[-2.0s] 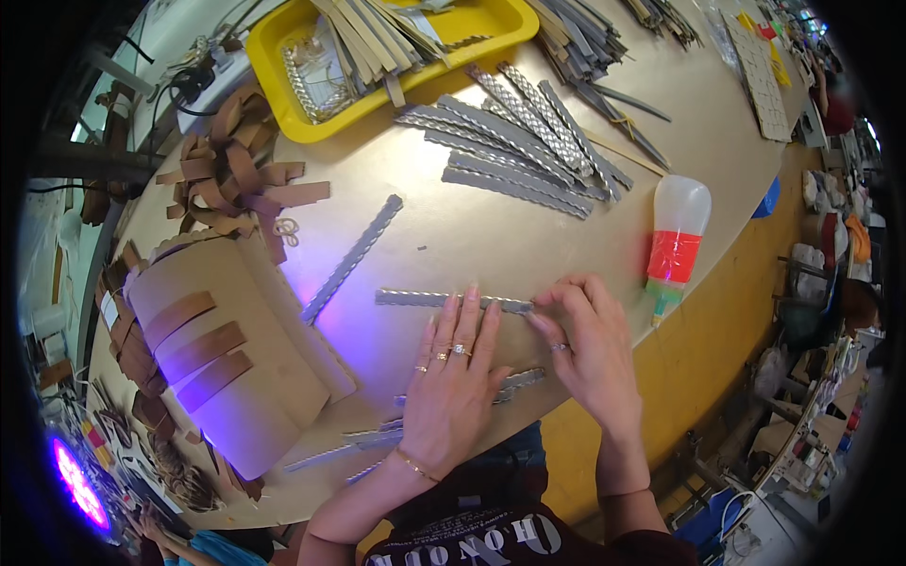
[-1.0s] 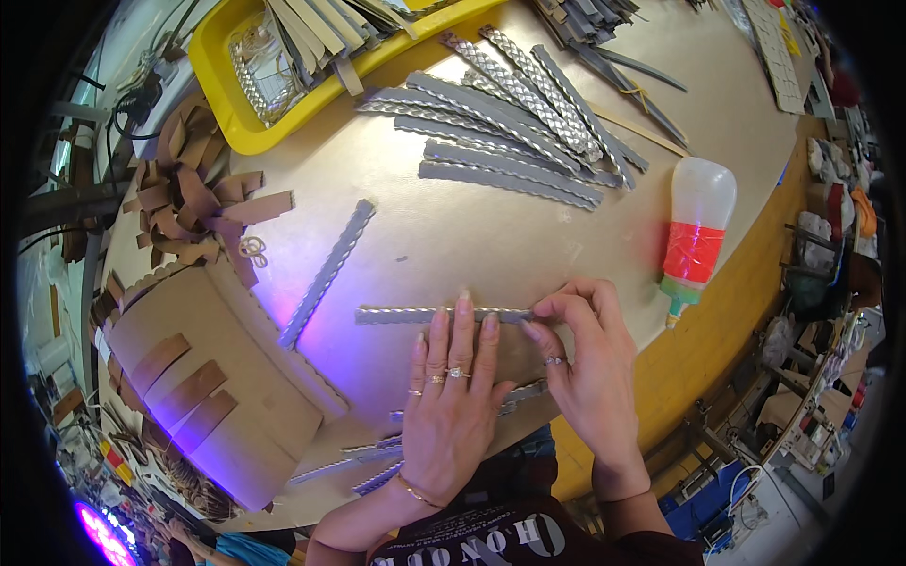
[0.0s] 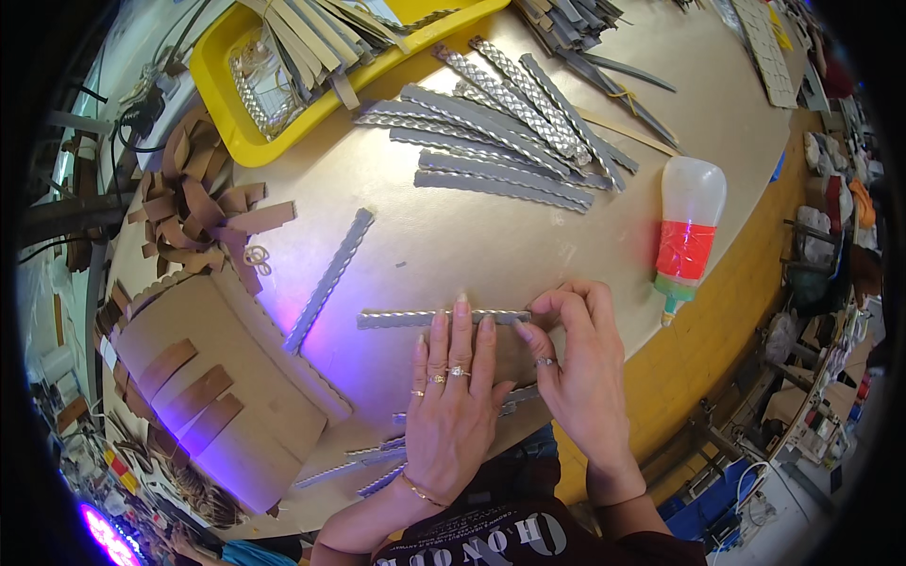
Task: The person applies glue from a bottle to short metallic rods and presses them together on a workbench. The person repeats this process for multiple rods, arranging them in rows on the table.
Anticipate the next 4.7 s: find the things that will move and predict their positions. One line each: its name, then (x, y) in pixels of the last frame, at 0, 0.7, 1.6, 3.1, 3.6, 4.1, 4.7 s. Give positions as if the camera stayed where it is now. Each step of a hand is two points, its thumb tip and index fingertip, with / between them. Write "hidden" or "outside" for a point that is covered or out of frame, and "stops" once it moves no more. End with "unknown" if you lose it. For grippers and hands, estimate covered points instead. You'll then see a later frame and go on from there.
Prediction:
glue bottle with red label and green cap: (688, 233) (688, 233) (688, 233) (604, 263) (611, 283) (541, 305) (518, 313)
gray metallic braided strip: (447, 318) (449, 318) (452, 314) (430, 337) (432, 341) (432, 342) (425, 344)
right hand: (529, 327)/(543, 309) (517, 332)/(531, 322) (530, 317)/(542, 306) (529, 290)/(602, 238) (539, 299)/(587, 266) (450, 336)/(490, 299) (435, 336)/(460, 313)

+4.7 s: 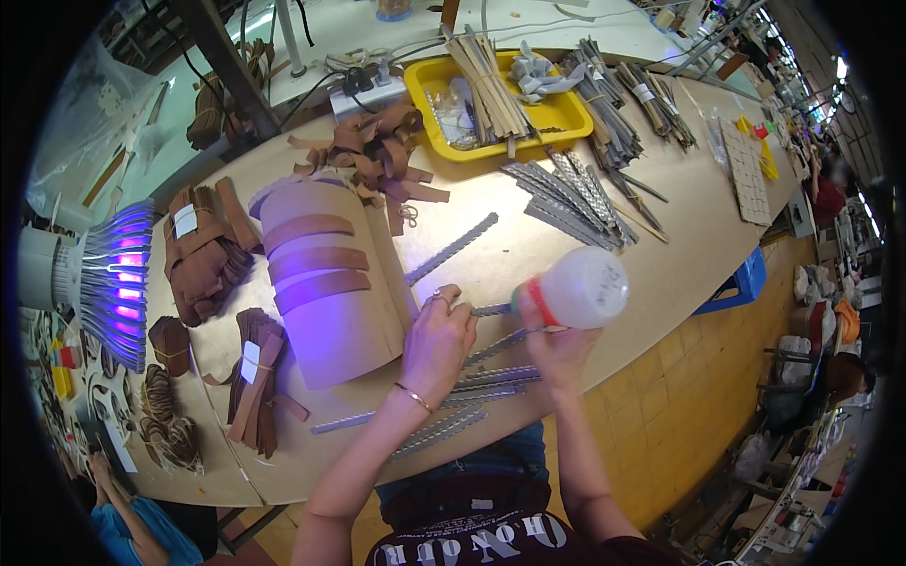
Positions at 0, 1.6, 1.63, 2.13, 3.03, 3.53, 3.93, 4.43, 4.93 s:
glue bottle with red label and green cap: (569, 293) (644, 296) (645, 292) (636, 271) (627, 255) (624, 257) (578, 261) (539, 273) (597, 265)
gray metallic braided strip: (503, 308) (518, 328) stops
gray metallic braided strip: (566, 228) (538, 274) (533, 274) (525, 282) (523, 285) (516, 285) stops
left hand: (473, 321)/(468, 309) (494, 291)/(473, 245) (488, 296)/(468, 249) (536, 349)/(508, 291) (514, 351)/(498, 298) (499, 340)/(478, 295) (497, 342)/(476, 295) (494, 344)/(471, 298) (499, 343)/(468, 297)
right hand: (522, 292)/(538, 283) (655, 299)/(639, 279) (654, 297)/(639, 278) (612, 263)/(637, 252) (603, 241)/(622, 241) (594, 244)/(625, 237) (544, 254)/(560, 250) (497, 270)/(516, 262) (563, 253)/(578, 251)

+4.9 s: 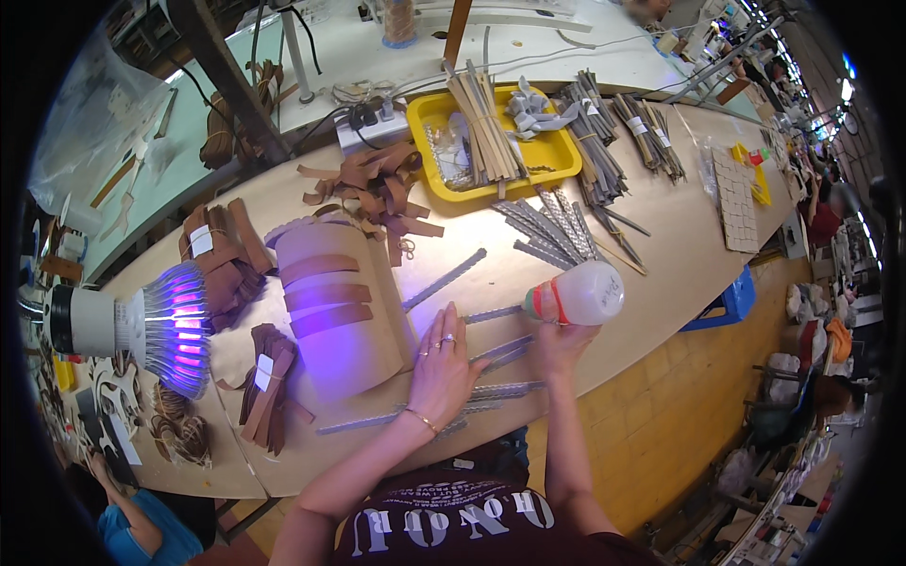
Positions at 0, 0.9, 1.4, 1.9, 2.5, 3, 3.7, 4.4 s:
glue bottle with red label and green cap: (573, 297) (634, 313) (635, 313) (628, 313) (613, 279) (588, 287) (544, 295) (596, 284)
gray metallic braided strip: (498, 313) (506, 313) (500, 340) stops
gray metallic braided strip: (549, 259) (549, 259) (549, 259) (532, 285) (521, 301) (510, 306) (489, 311) (512, 304)
left hand: (483, 360)/(457, 319) (471, 332)/(466, 321) (470, 316)/(472, 297) (488, 298)/(485, 291) (508, 364)/(496, 317) (499, 367)/(485, 322) (486, 360)/(472, 316) (489, 360)/(469, 314)
right hand: (543, 287)/(557, 285) (653, 312)/(634, 295) (650, 314)/(632, 294) (644, 311)/(627, 296) (588, 268)/(619, 266) (555, 278)/(586, 272) (500, 294)/(542, 279) (566, 272)/(606, 270)

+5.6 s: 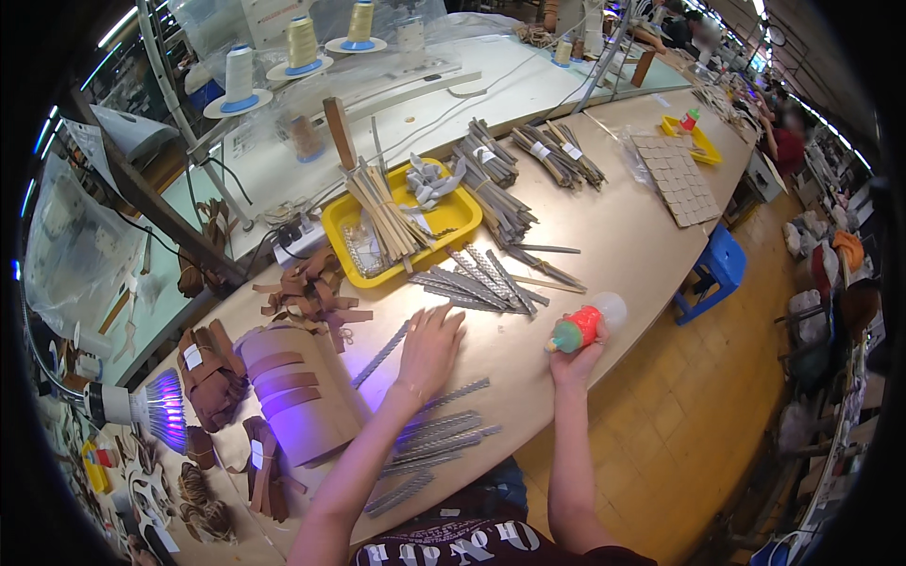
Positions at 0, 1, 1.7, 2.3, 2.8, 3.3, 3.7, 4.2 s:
glue bottle with red label and green cap: (587, 324) (547, 323) (463, 351) (509, 337) (497, 343) stops
gray metallic braided strip: (474, 306) (457, 364) (452, 367) stops
left hand: (458, 335)/(458, 320) (423, 386)/(420, 373) (425, 380)/(423, 372) (426, 379)/(426, 373) (421, 382)/(423, 374) (428, 373)/(428, 364) (426, 381)/(420, 370) (445, 375)/(442, 372)
right hand: (603, 318)/(585, 310) (516, 321)/(551, 308) (425, 358)/(470, 330) (478, 335)/(501, 327) (461, 346)/(484, 336) (464, 347)/(482, 338) stops

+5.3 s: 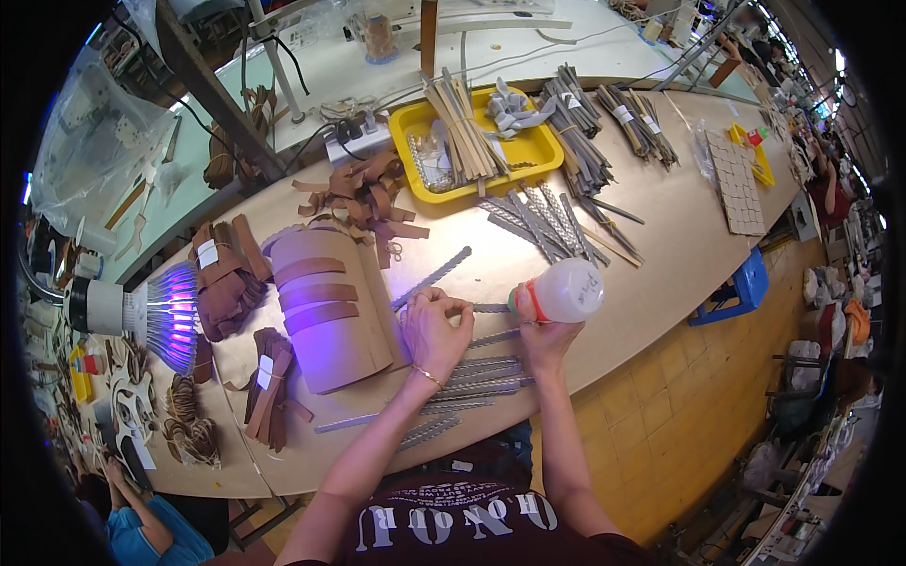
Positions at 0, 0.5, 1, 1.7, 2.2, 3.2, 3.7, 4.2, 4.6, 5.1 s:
glue bottle with red label and green cap: (556, 294) (558, 295) (554, 295) (541, 293) (633, 307) (539, 301) (640, 309) (634, 306) (630, 306) (633, 330)
gray metallic braided strip: (491, 307) (491, 308) (490, 308) (483, 306) (504, 307) (486, 312) (497, 322) (474, 345) (474, 345) hidden
gray metallic braided strip: hidden hidden hidden hidden (532, 229) (532, 229) (532, 229) (531, 230) (529, 262) (514, 288)
left hand: (467, 310)/(463, 311) (467, 311)/(461, 311) (467, 311)/(461, 310) (464, 308)/(460, 307) (461, 314)/(457, 305) (471, 319)/(472, 309) (458, 336)/(460, 327) (508, 260)/(522, 244) (519, 269)/(530, 260) (506, 313)/(514, 289)
right hand: (519, 289)/(534, 287) (519, 289)/(534, 287) (513, 290)/(534, 284) (499, 291)/(536, 278) (624, 290)/(642, 296) (504, 296)/(545, 282) (653, 301)/(644, 293) (648, 304)/(634, 293) (644, 302)/(630, 290) (649, 330)/(624, 308)

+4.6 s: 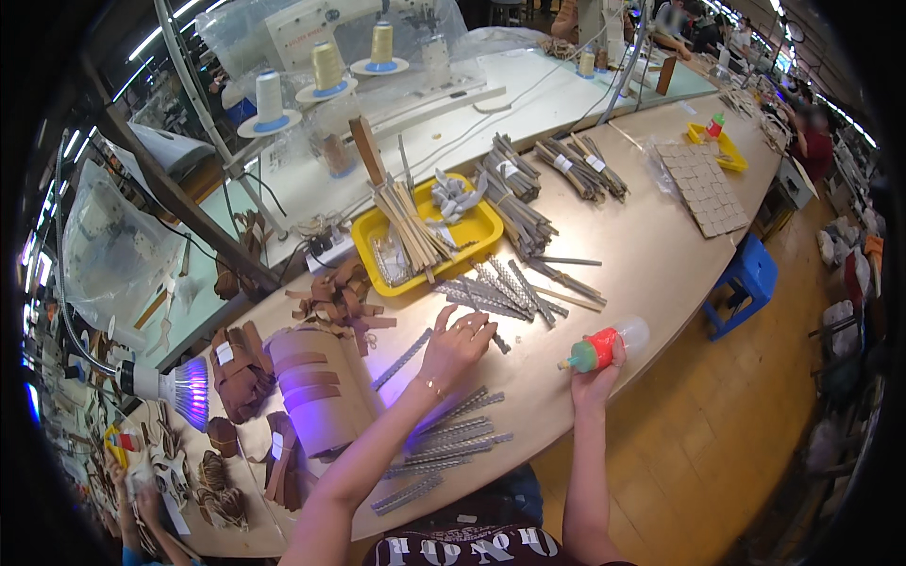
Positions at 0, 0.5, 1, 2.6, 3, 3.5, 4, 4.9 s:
glue bottle with red label and green cap: (607, 347) (606, 370) (521, 380) (565, 345) (532, 350) (554, 346) (510, 347) (556, 346)
gray metallic braided strip: (488, 330) (480, 356) (467, 359) (484, 373) (480, 368) (469, 368) (459, 368) (469, 367)
left hand: (482, 338)/(489, 328) (479, 379)/(482, 356) (457, 392)/(462, 362) (503, 409)/(490, 371) (501, 406)/(488, 366) unknown
right hand: (618, 339)/(606, 332) (622, 366)/(594, 351) (515, 384)/(511, 348) (533, 342)/(552, 337) (500, 347)/(518, 342) (523, 340)/(539, 337) (473, 350)/(512, 333) (530, 338)/(551, 335)

